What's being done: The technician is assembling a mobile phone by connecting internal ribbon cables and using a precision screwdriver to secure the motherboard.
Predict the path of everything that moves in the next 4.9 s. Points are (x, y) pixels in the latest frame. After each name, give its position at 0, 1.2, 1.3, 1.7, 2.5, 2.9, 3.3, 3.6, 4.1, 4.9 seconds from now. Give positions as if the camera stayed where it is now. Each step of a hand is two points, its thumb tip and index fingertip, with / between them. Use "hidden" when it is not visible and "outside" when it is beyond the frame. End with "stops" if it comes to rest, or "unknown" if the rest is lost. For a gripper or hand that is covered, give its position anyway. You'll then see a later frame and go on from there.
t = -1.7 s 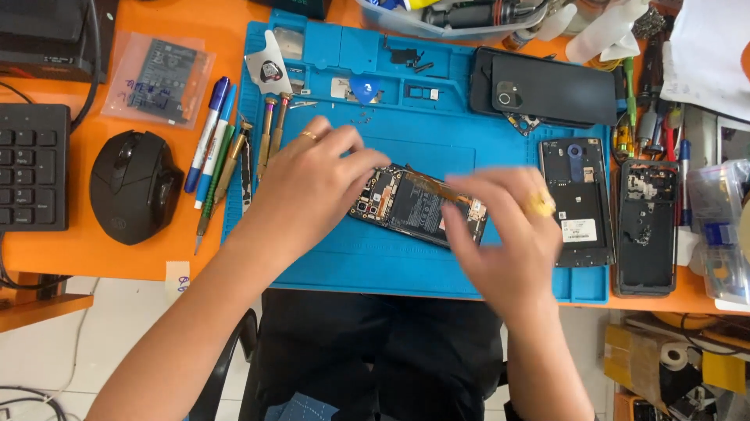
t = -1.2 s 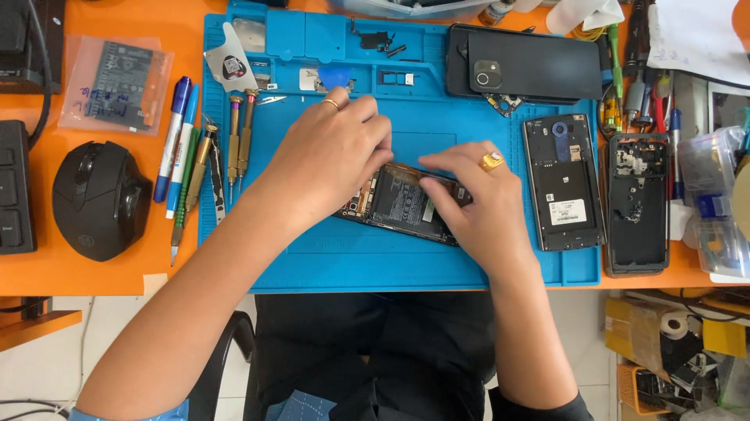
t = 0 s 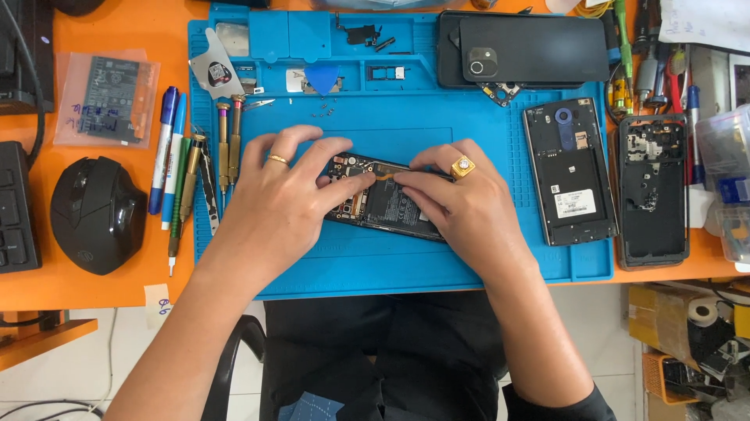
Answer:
left hand: (321, 178)/(368, 174) (330, 187)/(363, 179) (309, 190)/(344, 177) (313, 216)/(336, 212) (345, 223)/(357, 215) (340, 219)/(355, 214) (334, 221)/(349, 222) (335, 229)/(353, 220) (325, 218)/(341, 213) (335, 219)/(346, 210)
right hand: (405, 183)/(398, 173) (398, 193)/(394, 177) (377, 227)/(376, 215) (359, 228)/(356, 226) (366, 218)/(362, 202) (371, 219)/(361, 201) (366, 220)/(358, 206) (368, 224)/(359, 206) (370, 216)/(359, 204) (374, 215)/(367, 206)

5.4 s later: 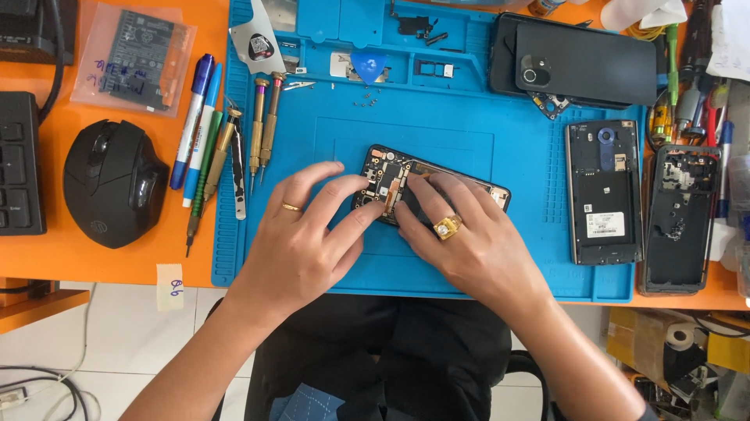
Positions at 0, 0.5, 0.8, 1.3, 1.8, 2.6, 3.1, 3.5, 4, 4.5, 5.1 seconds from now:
dark gray phone back cover: (585, 64) (585, 64) (585, 64) (585, 64) (585, 64) (585, 64) (575, 64) (591, 66) (651, 26) (479, 185) (506, 137)
black motherboard cover with camera cutouts: (550, 104) (550, 104) (550, 104) (550, 104) (550, 104) (550, 104) (551, 102) (608, 71) (721, 10) (536, 145) (667, 181)
left hand: (360, 214)/(381, 202) (333, 199)/(356, 192) (336, 201)/(354, 196) (337, 200)/(363, 194) (347, 206)/(366, 198) (345, 203)/(364, 190) (345, 203)/(363, 190) (345, 203)/(361, 190) (343, 204)/(360, 191) (475, 237)/(477, 180) (487, 98)/(523, 90)
right hand: (410, 214)/(401, 200) (407, 232)/(400, 209) (401, 226)/(401, 217) (401, 222)/(399, 210) (549, 226)/(557, 202) (577, 148)/(580, 98) (553, 120)/(568, 87) (607, 68)/(620, 60) outside (580, 150)/(573, 145) (700, 187)/(695, 162)

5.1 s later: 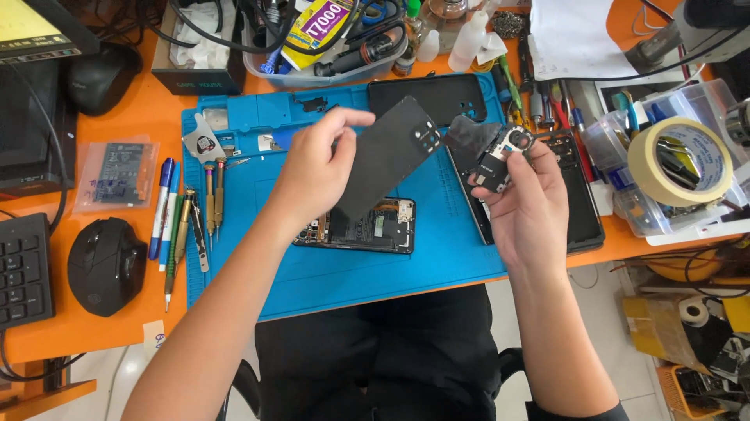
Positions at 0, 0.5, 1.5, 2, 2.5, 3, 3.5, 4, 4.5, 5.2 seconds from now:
opened phone with exposed battery: (354, 223) (354, 223) (346, 218) (336, 214) (336, 214) (341, 225) (342, 226) (346, 227) (347, 228) (359, 226)
dark gray phone back cover: (387, 158) (424, 104) stops
black motherboard cover with camera cutouts: (496, 157) (504, 179) (288, 205) (328, 223) (357, 213) (351, 224) (320, 233) (309, 235) (305, 232) (315, 238)
left hand: (350, 135)/(375, 124) (373, 91)/(372, 67) (278, 215)/(277, 214) (304, 236)/(304, 221) (311, 256)/(296, 184) (322, 271)/(295, 203) (275, 220)/(279, 203) (314, 260)/(298, 212) (277, 225)/(289, 214) (299, 246)/(296, 251)
right hand: (518, 155)/(513, 140) (503, 197)/(520, 159) (356, 241)/(357, 183) (340, 227)/(325, 190) (360, 237)/(363, 189) (359, 249)/(349, 197) (331, 260)/(312, 211) (317, 263)/(305, 216) (320, 261)/(307, 230) (316, 263)/(318, 235)

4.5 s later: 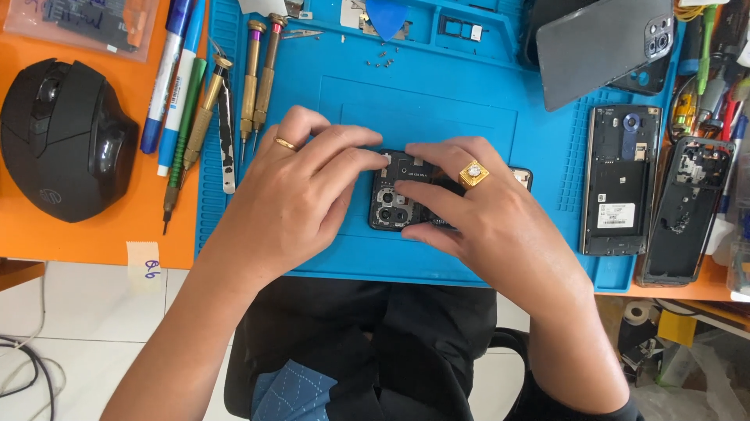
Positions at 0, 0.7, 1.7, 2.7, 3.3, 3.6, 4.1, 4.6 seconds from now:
black motherboard cover with camera cutouts: (398, 193) (424, 214) (437, 210) (441, 211) (439, 216) (436, 217) (444, 232) (441, 226)
left hand: (359, 168)/(382, 158) (390, 212)/(388, 220) (394, 193)/(391, 196) (400, 201)/(389, 206) (394, 205)/(389, 219) (388, 199)/(382, 218) (407, 229)/(394, 242) (396, 221)/(392, 228)
right hand: (404, 234)/(401, 190) (412, 247)/(430, 212) (410, 247)/(444, 216) (415, 241)/(445, 218) (414, 251)/(446, 222) (413, 252)/(443, 222) (420, 282)/(454, 231) (416, 272)/(450, 229)

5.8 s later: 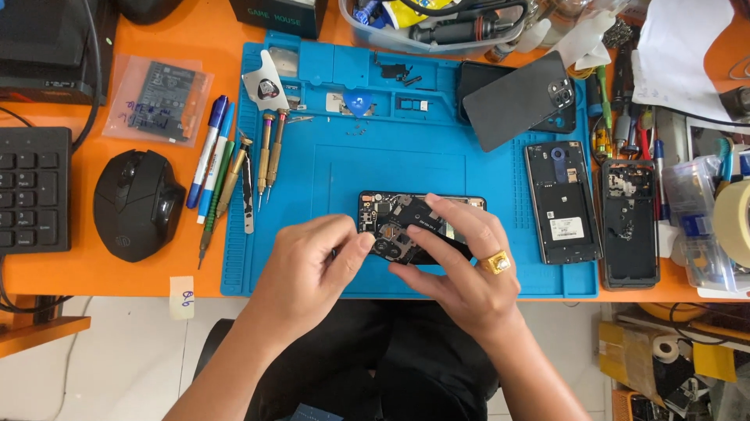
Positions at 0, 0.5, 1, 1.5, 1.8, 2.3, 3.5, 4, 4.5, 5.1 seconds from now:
left hand: (361, 234)/(347, 257) (366, 223)/(364, 228) (363, 218)/(363, 220) (360, 218)/(354, 225) (359, 219)/(355, 228) (361, 227)/(355, 240) (354, 223)/(345, 237) (356, 226)/(352, 234) (361, 241)/(364, 240) (363, 246)/(359, 243)
right hand: (389, 264)/(414, 231) (386, 254)/(403, 231) (380, 254)/(399, 225) (376, 255)/(396, 226) (373, 255)/(391, 226) (385, 258)/(407, 227) (374, 256)/(391, 231) (378, 258)/(393, 230) (390, 278)/(400, 235) (385, 279)/(393, 239)

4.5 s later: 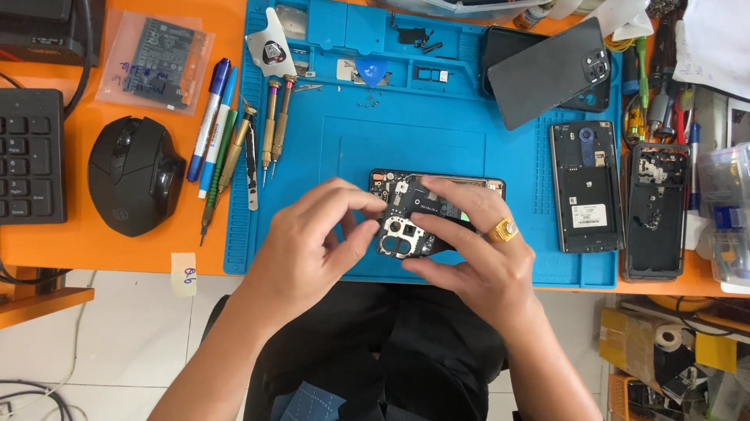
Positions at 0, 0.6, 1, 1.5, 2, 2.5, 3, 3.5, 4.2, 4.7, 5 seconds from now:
black motherboard cover with camera cutouts: (411, 218) (403, 222) (401, 214) (390, 199) (391, 197) (393, 201) (395, 203) (396, 203) (393, 204) (395, 203) (399, 211)
left hand: (372, 224)/(375, 223) (373, 228)/(369, 226) (364, 204)/(357, 205) (346, 176)/(343, 178) (384, 210)/(368, 202) (374, 195)/(370, 178) (376, 191)/(374, 174) (368, 200)/(365, 188) (368, 202)/(367, 180) (369, 203)/(369, 182) (376, 211)/(385, 181)
right hand: (402, 264)/(415, 219) (397, 265)/(407, 222) (398, 251)/(406, 210) (392, 230)/(391, 199) (394, 230)/(388, 199) (396, 233)/(388, 200) (407, 234)/(391, 182) (410, 240)/(382, 174) (408, 223)/(377, 167) (400, 230)/(385, 165) (400, 220)/(398, 206)

